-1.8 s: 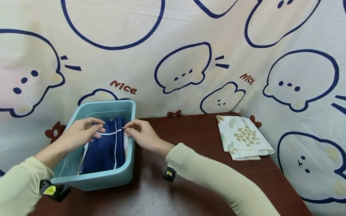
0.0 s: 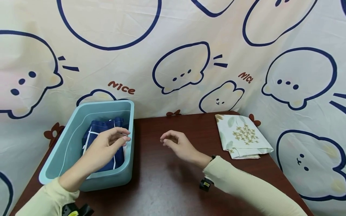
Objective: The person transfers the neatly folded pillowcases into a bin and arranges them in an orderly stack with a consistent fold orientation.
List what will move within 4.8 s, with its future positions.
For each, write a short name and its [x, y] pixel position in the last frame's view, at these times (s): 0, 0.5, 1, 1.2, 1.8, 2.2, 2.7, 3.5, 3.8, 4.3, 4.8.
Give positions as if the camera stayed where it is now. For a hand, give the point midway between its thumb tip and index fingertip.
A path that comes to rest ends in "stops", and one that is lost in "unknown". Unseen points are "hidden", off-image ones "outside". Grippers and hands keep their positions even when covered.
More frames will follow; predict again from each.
folded white floral pillowcase: [243, 136] [243, 136] [243, 136] [243, 136] [243, 136] [243, 136] [243, 136] [242, 135] [242, 134] [241, 135] [227, 141]
left hand: [126, 135] [139, 139] [150, 149] [154, 151] [165, 159] [167, 161] [173, 164] [178, 165] stops
right hand: [158, 140] [169, 141] [178, 141] [181, 141] [193, 142] [201, 143] [218, 140] [225, 144] [227, 145] [228, 146] [215, 151]

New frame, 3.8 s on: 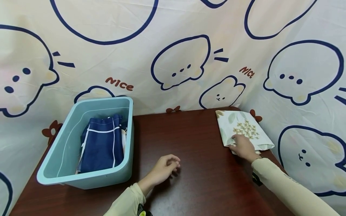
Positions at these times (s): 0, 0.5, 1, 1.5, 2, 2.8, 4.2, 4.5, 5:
folded white floral pillowcase: [243, 131] [242, 131] [228, 138] [221, 144] [220, 146] [220, 146] [223, 149] stops
left hand: [176, 162] [175, 162] [176, 162] [176, 161] [180, 158] [188, 149] [197, 143] [197, 144] [195, 144]
right hand: [227, 141] [228, 142] [215, 148] [206, 159] [208, 152] [226, 137] [232, 145] [230, 140] [228, 146]

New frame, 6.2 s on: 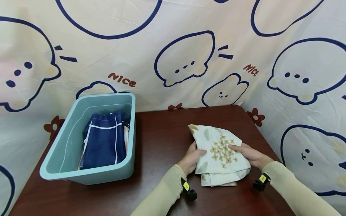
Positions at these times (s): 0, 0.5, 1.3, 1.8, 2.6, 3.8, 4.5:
folded white floral pillowcase: [221, 153] [222, 151] [210, 145] [206, 146] [201, 142] [197, 141] [192, 132]
left hand: [200, 144] [201, 139] [187, 136] [182, 137] [176, 130] [174, 124] [165, 116]

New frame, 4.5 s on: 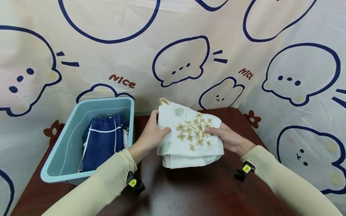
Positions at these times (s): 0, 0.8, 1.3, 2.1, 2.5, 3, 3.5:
folded white floral pillowcase: [189, 134] [175, 126] [165, 123] [140, 120] [126, 118] [112, 119] [98, 119]
left hand: [163, 118] [148, 111] [137, 107] [112, 100] [98, 98] [84, 100] [71, 103]
right hand: [199, 124] [186, 119] [177, 115] [155, 111] [142, 110] [128, 111] [116, 111]

